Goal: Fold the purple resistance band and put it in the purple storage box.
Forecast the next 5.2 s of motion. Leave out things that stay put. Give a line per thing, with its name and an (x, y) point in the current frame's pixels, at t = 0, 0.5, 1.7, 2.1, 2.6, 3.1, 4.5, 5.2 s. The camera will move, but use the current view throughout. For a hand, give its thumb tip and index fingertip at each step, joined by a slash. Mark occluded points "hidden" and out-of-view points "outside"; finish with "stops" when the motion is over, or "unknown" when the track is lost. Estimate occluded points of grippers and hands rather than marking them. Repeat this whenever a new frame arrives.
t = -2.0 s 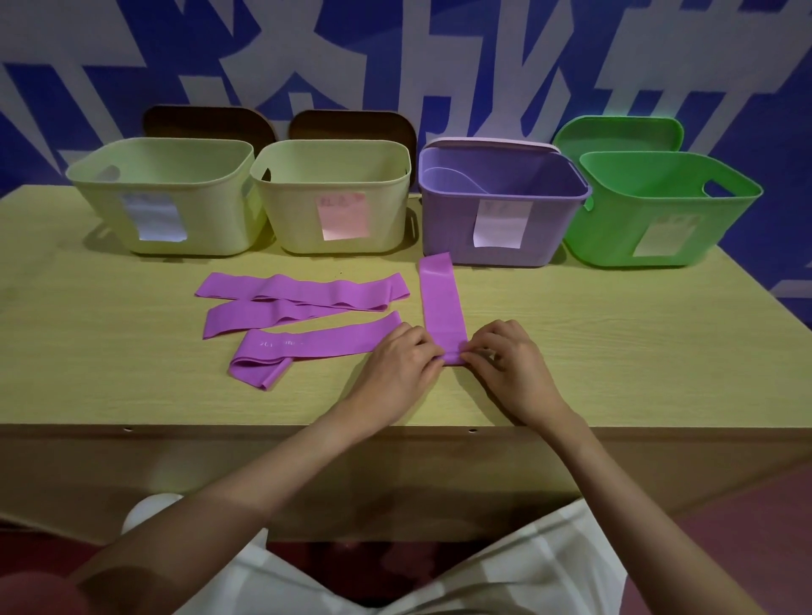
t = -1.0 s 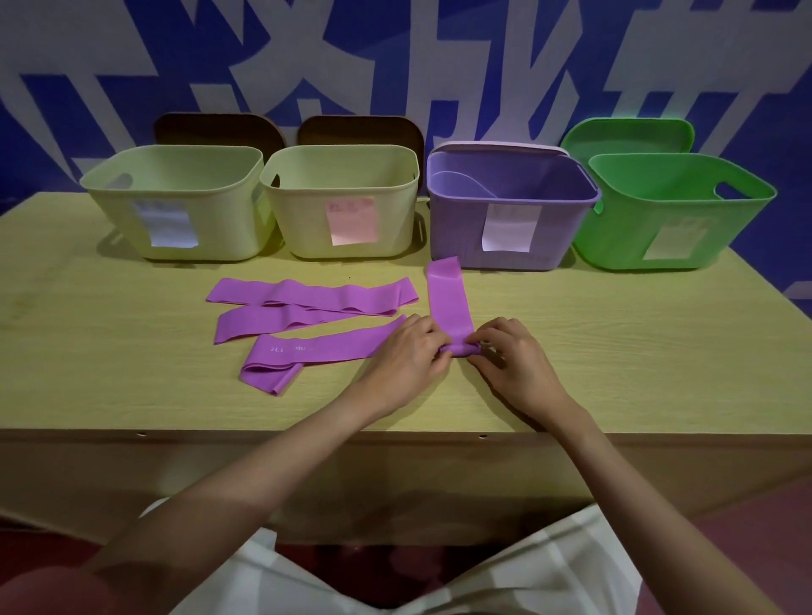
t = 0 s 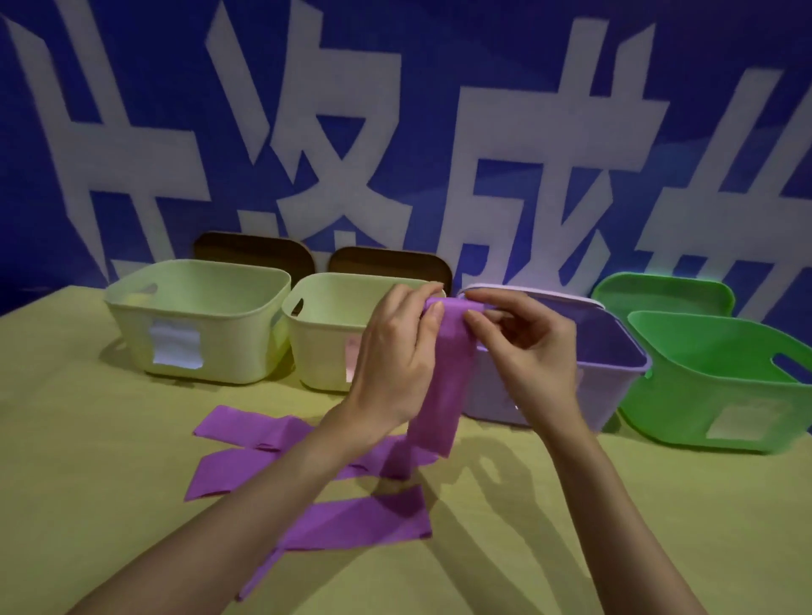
purple resistance band: (448, 374) (425, 328) (414, 337) (404, 348) (397, 346) (397, 338) (398, 329) (400, 326)
left hand: (436, 299)/(441, 282) (406, 268)/(410, 280) (396, 266)/(401, 304) (395, 262)/(401, 303) (388, 265)/(394, 310) (384, 260)/(392, 306) (379, 260)/(387, 303) (378, 263)/(385, 306)
right hand: (467, 314)/(466, 293) (438, 283)/(432, 274) (426, 293)/(424, 283) (415, 297)/(419, 277) (405, 304)/(406, 282) stops

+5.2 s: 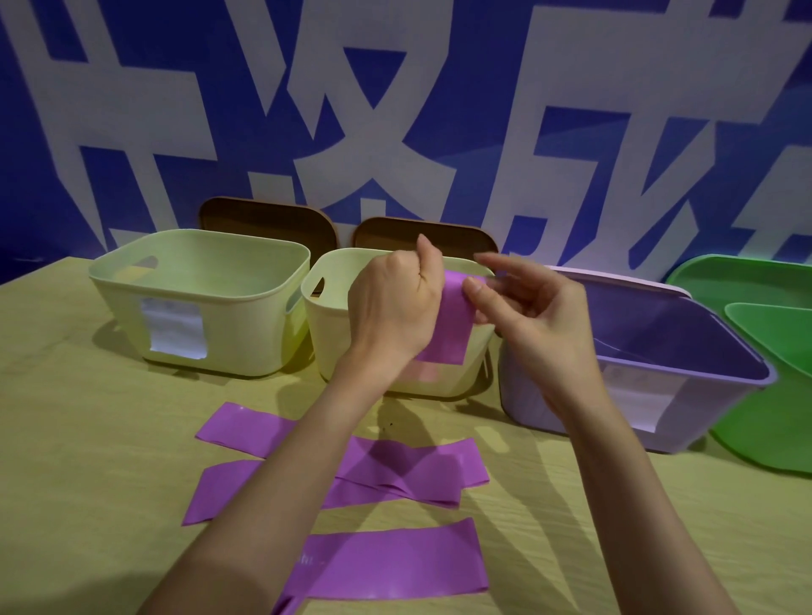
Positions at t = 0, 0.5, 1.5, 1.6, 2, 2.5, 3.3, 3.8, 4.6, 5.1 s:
purple resistance band: (453, 317) (462, 311) (456, 295) (457, 294) (488, 300) (546, 304) (540, 345) (553, 385) (656, 319) (610, 345)
left hand: (426, 232)/(433, 290) (440, 236)/(436, 283) (427, 232)/(429, 289) (422, 233)/(427, 290) (475, 261)/(470, 295) (560, 339)/(535, 291) (555, 362)/(547, 372) (572, 402)/(566, 414) (521, 333)/(527, 349) (545, 318)/(549, 315)
right hand: (468, 284)/(472, 261) (478, 279)/(472, 275) (461, 292)/(467, 260) (453, 303)/(463, 264) (500, 293)/(497, 264) (561, 298)/(550, 253) (568, 428)/(592, 296) (547, 445)/(568, 354) (661, 348)/(659, 300) (609, 357)/(605, 337)

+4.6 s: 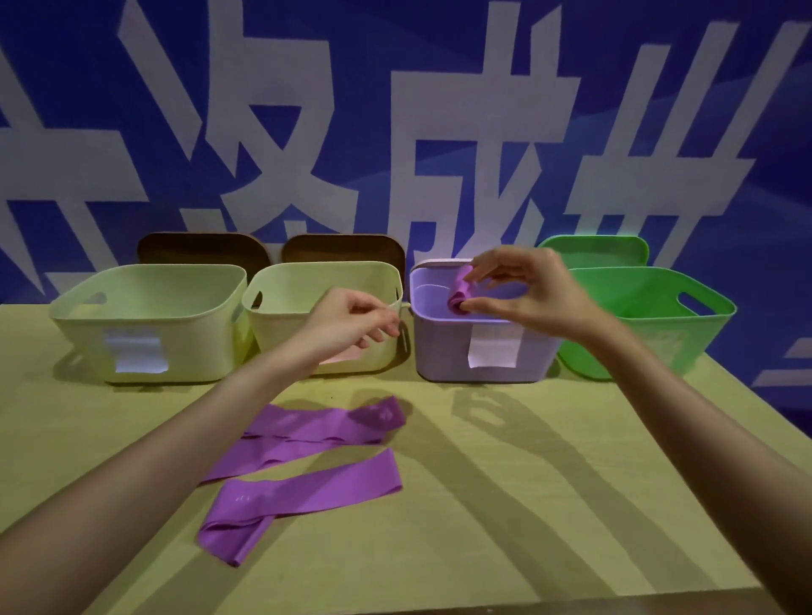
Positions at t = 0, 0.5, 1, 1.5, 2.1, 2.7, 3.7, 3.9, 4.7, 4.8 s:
purple resistance band: (461, 290) (487, 312) (505, 333) (504, 339) hidden hidden hidden hidden hidden hidden
purple resistance band: (284, 497) (284, 497) (284, 497) (284, 497) (284, 497) (284, 497) (287, 481) (308, 476) (354, 469) (366, 464)
left hand: (395, 311)/(402, 321) (428, 299)/(432, 297) (444, 293)/(448, 299) (444, 291)/(447, 297) (407, 283)/(410, 265) (259, 461)/(267, 445) (237, 542)/(244, 473) (249, 559)/(259, 482) (243, 480)/(234, 490) (247, 486)/(246, 480)
right hand: (462, 307)/(464, 279) (485, 321)/(484, 307) (507, 337)/(496, 326) (495, 334)/(509, 337) (456, 255)/(461, 262) (353, 442)/(359, 387) (397, 439)/(403, 434) (413, 419)/(412, 413) (470, 433)/(462, 433) (479, 434)/(472, 434)

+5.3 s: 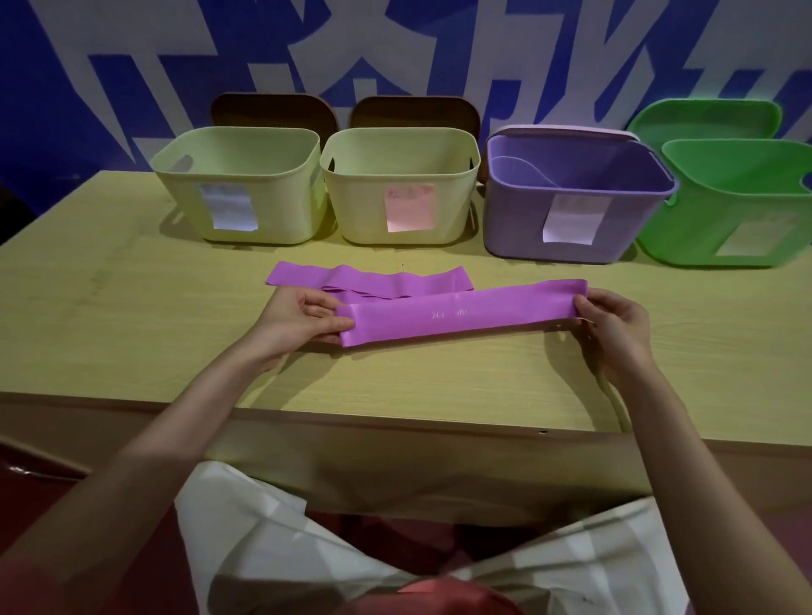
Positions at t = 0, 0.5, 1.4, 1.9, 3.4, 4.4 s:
purple resistance band: (462, 312) (462, 291) (515, 329) (523, 342) stops
left hand: (349, 327)/(344, 313) (362, 292)/(362, 281) (498, 390)/(516, 372) (507, 412)/(517, 402) (487, 418)/(487, 410) (489, 404)/(477, 398)
right hand: (574, 300)/(570, 295) (569, 286)/(571, 270) (553, 268)/(540, 261) (548, 275)/(530, 274) (505, 422)/(510, 420) (506, 421)/(509, 410)

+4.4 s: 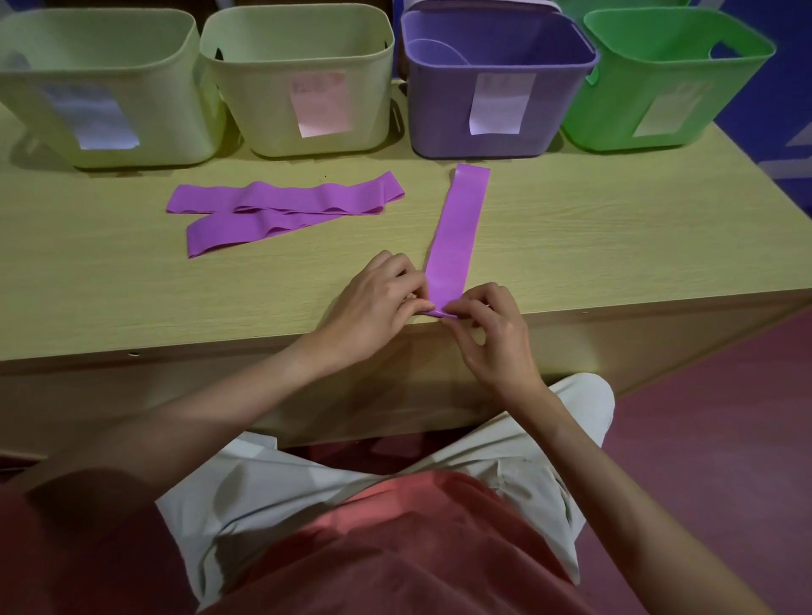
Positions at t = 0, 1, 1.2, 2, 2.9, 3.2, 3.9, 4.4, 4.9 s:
purple resistance band: (458, 240) (456, 232) (455, 231) (456, 227) (458, 220) (454, 206) (386, 67) (366, 41) (362, 53)
left hand: (429, 302)/(417, 299) (426, 286)/(419, 285) (423, 298)/(421, 283) (422, 278)/(421, 270) (430, 277)/(431, 262) (434, 206)/(434, 202) outside outside outside
right hand: (447, 316)/(449, 306) (452, 299)/(453, 291) (453, 293)/(450, 286) (453, 287)/(450, 277) (451, 274)/(454, 270) (463, 207)/(457, 201) outside outside outside

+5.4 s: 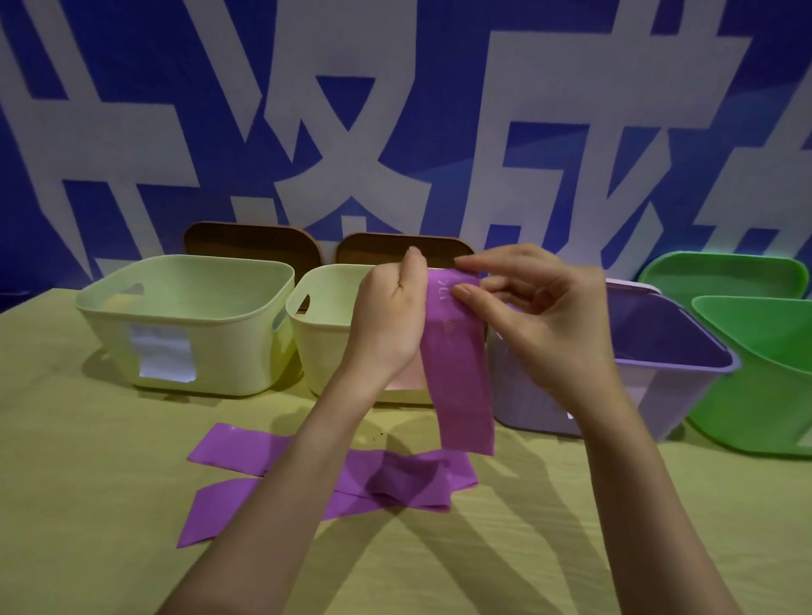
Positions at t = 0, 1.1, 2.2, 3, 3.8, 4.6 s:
purple resistance band: (457, 359) (443, 350) (439, 338) (429, 347) (430, 332) (423, 339)
left hand: (415, 241)/(433, 300) (433, 245)/(433, 285) (411, 237)/(427, 296) (408, 232)/(425, 296) (395, 232)/(417, 293) (395, 232)/(418, 294)
right hand: (456, 289)/(459, 254) (460, 288)/(460, 255) (441, 296)/(448, 259) (431, 304)/(441, 254) stops

